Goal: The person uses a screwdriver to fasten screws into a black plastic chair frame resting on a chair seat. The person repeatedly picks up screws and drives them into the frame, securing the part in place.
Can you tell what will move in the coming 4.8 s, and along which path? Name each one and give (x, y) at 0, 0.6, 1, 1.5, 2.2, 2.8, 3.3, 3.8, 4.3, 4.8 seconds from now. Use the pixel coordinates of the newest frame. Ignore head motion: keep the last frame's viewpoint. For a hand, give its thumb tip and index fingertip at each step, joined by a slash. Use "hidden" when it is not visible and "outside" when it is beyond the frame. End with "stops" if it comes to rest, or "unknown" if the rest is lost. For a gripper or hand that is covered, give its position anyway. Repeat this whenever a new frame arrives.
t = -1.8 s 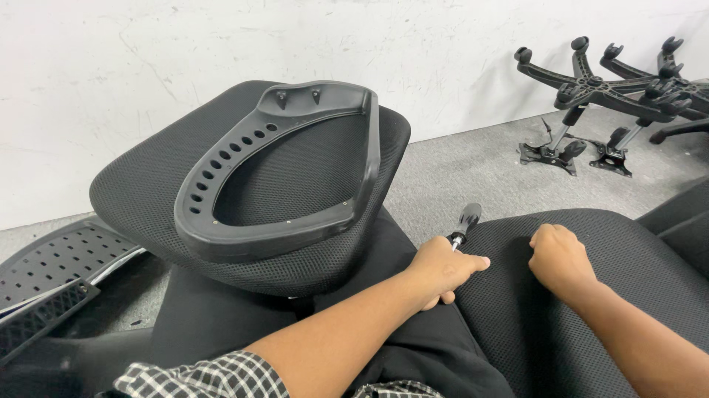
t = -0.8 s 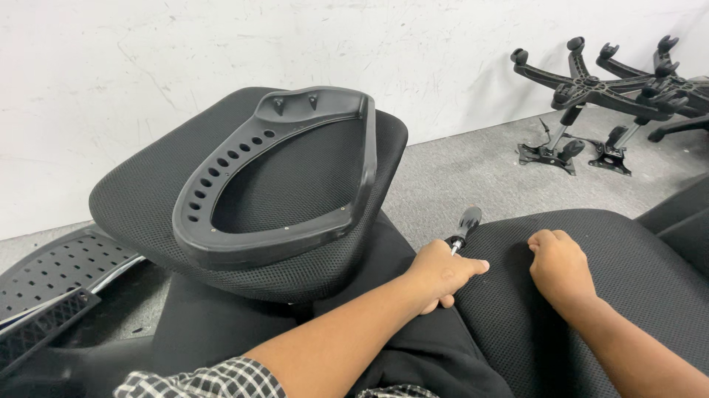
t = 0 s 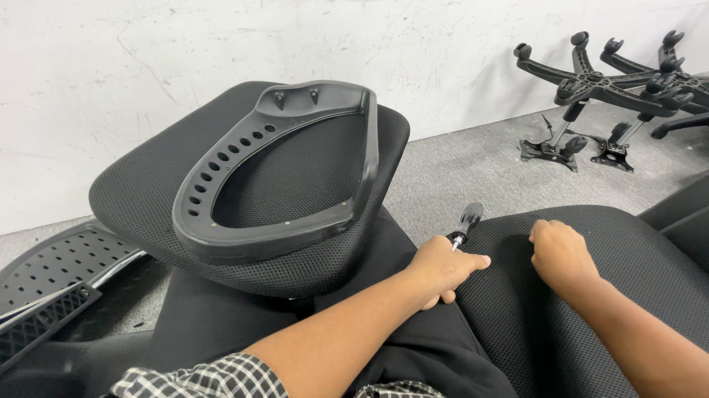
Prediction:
black-handled screwdriver: (461, 234) (460, 234) (461, 235) (460, 233) (454, 219) (447, 223) (457, 223) (453, 218) (434, 192) (415, 177)
small metal screw: hidden hidden hidden hidden (467, 230) (463, 242) hidden hidden hidden (323, 200)
left hand: (486, 259)/(464, 271) (487, 258)/(464, 270) (484, 259)/(459, 268) (484, 257)/(462, 266) (462, 231)/(463, 240) (462, 238)/(459, 242) (464, 234)/(460, 243) (450, 237)/(446, 248) (349, 206)/(355, 210) (314, 204)/(320, 193)
right hand: (541, 244)/(539, 238) (534, 240)/(534, 236) (542, 247)/(532, 237) (542, 237)/(534, 230) (473, 235)/(477, 227) (466, 250)/(471, 238) (491, 221)/(474, 223) (485, 190)/(475, 184) (481, 164)/(474, 162) (471, 151)/(473, 139)

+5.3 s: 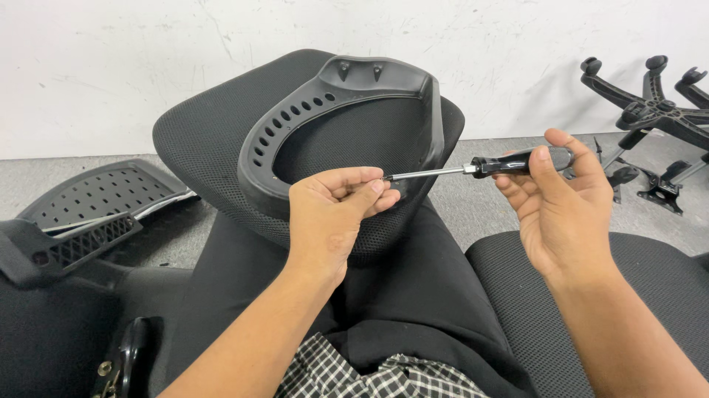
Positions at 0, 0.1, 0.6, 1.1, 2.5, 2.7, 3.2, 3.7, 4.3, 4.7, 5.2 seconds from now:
black-handled screwdriver: (482, 167) (482, 167) (466, 169) (446, 172) (434, 168) (433, 167) (425, 155) (420, 155) (417, 147) (418, 149) (418, 136)
small metal screw: (384, 178) (384, 178) (368, 182) (348, 185) (338, 174) (334, 171) (325, 166) (318, 159) (312, 155) (315, 155) (319, 139)
left hand: (379, 183)/(380, 172) (377, 183)/(379, 172) (363, 187)/(364, 177) (346, 183)/(350, 175) (334, 175)/(336, 167) (329, 172)/(331, 163) (322, 170)/(323, 157) (311, 161)/(314, 151) (306, 156)/(308, 154) (310, 155)/(313, 154) (315, 138)/(315, 134)
right hand: (543, 148)/(548, 135) (543, 150)/(547, 135) (529, 149)/(523, 134) (503, 157)/(502, 150) (482, 171)/(475, 159) (482, 152)/(466, 154) (475, 150)/(466, 138) (475, 142)/(461, 140) (472, 136)/(460, 131) (473, 127)/(459, 137) (474, 113)/(468, 117)

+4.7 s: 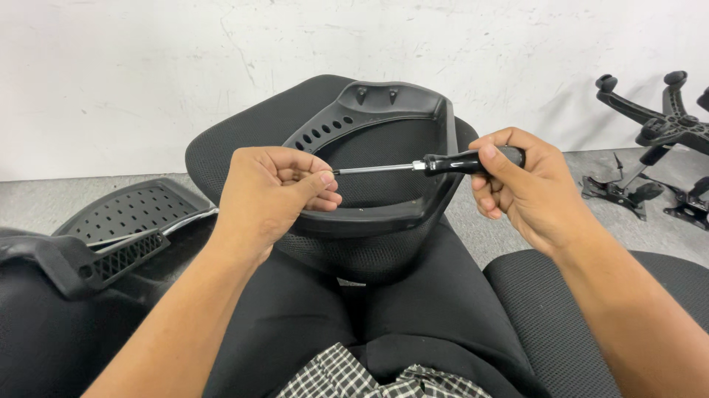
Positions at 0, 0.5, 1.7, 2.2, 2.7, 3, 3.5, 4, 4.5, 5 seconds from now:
black-handled screwdriver: (432, 165) (432, 152) (447, 146) (425, 134) (415, 134) (408, 140) (405, 148) (398, 150) (394, 152) (391, 152)
black plastic chair frame: (316, 139) (316, 139) (331, 140) (323, 154) (319, 157) (320, 168) (317, 175) stops
small metal screw: (333, 172) (337, 158) (355, 143) (342, 149) (328, 167) (324, 174) (326, 192) (321, 194) stops
left hand: (329, 173)/(332, 172) (333, 157)/(333, 152) (310, 169)/(318, 171) (315, 148)/(322, 173) (308, 194)/(321, 182) (308, 210)/(320, 200) (302, 221)/(320, 211) (301, 223)/(320, 208) (303, 222)/(319, 211) (314, 208)/(314, 203)
right hand: (486, 143)/(473, 153) (487, 130)/(481, 133) (501, 132)/(499, 133) (469, 112)/(477, 103) (457, 102)/(468, 89) (448, 108)/(460, 93) (442, 114)/(455, 93) (433, 117)/(446, 95) (426, 118)/(440, 97) (437, 117)/(434, 86)

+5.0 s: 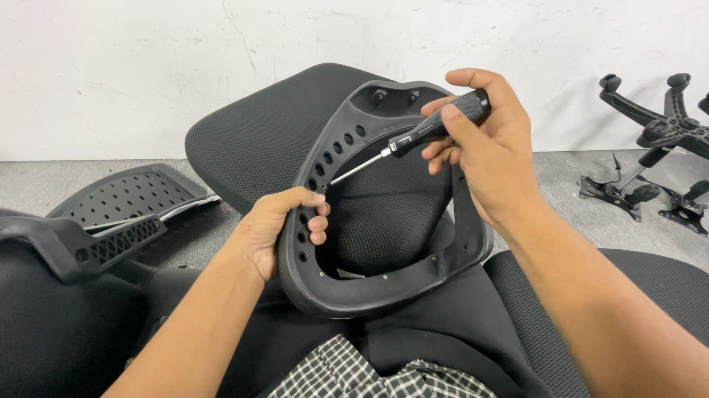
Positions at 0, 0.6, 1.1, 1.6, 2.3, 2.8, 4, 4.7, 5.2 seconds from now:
black-handled screwdriver: (402, 145) (401, 146) (396, 137) (398, 142) (393, 137) stops
left hand: (319, 199)/(318, 195) (311, 212)/(319, 197) (311, 211)/(319, 200) (312, 211)/(319, 200) (316, 211)/(331, 199) (319, 184)/(321, 191) (315, 204)/(326, 192) (316, 199)/(330, 186) (315, 203)/(329, 187)
right hand: (451, 111)/(450, 79) (454, 112)/(434, 114) (442, 92)/(426, 97) (446, 102)/(429, 108) (429, 82)/(431, 89) (418, 73)/(417, 89) (415, 80)/(416, 91) (418, 84)/(421, 93) (430, 86)/(417, 96)

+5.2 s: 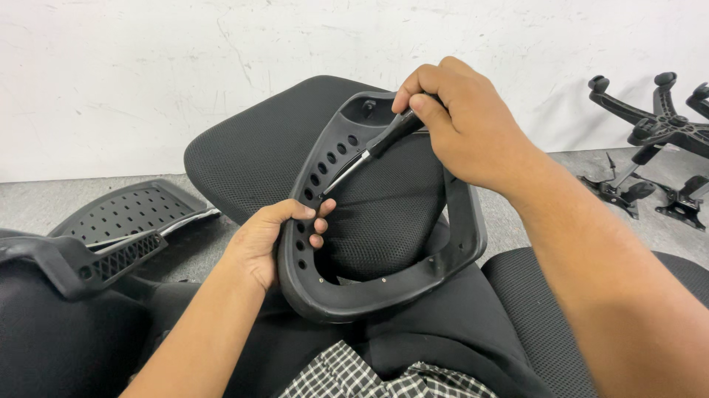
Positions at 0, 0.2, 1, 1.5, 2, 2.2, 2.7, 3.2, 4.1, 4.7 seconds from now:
left hand: (310, 214)/(324, 198) (311, 214)/(324, 195) (312, 202)/(319, 199) (308, 190)/(316, 193) (312, 204)/(320, 196) stops
right hand: (414, 98)/(402, 108) (405, 94)/(405, 102) (419, 111)/(405, 108) (406, 103)/(400, 110) (418, 110)/(401, 113) (416, 110)/(405, 113) (416, 111)/(406, 111) (417, 120)/(406, 115) (406, 112)/(403, 107) (411, 116)/(405, 107)

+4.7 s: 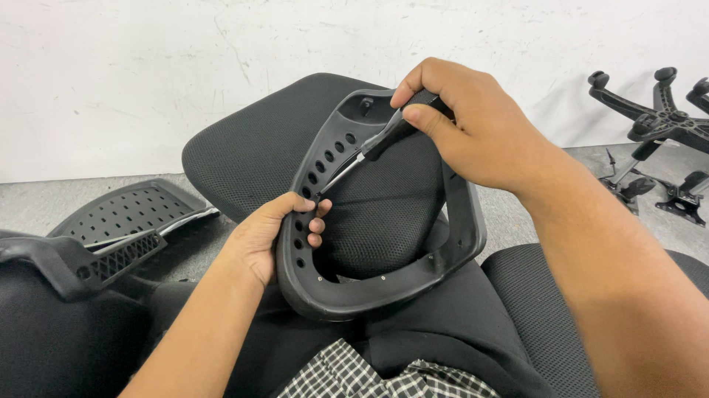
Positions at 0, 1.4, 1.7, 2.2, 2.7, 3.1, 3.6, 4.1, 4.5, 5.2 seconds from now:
black-handled screwdriver: (376, 145) (370, 145) (364, 146) (365, 142) (362, 144) (366, 145) (367, 146) (394, 139) (417, 148) (422, 175)
left hand: (309, 204)/(318, 195) (310, 205)/(319, 195) (309, 205)/(318, 195) (309, 206)/(318, 197) (308, 207)/(318, 198) (308, 211)/(321, 198) (307, 212)/(321, 197) (310, 201)/(321, 203) (313, 183)/(318, 199) (306, 207)/(296, 234)
right hand: (410, 113)/(403, 104) (400, 112)/(390, 105) (387, 109)/(390, 95) (403, 107)/(399, 51) (390, 108)/(401, 54) (401, 108)/(413, 56) (406, 109)/(416, 61) (438, 99)/(454, 53) (482, 123)/(484, 103) (458, 164)/(468, 146)

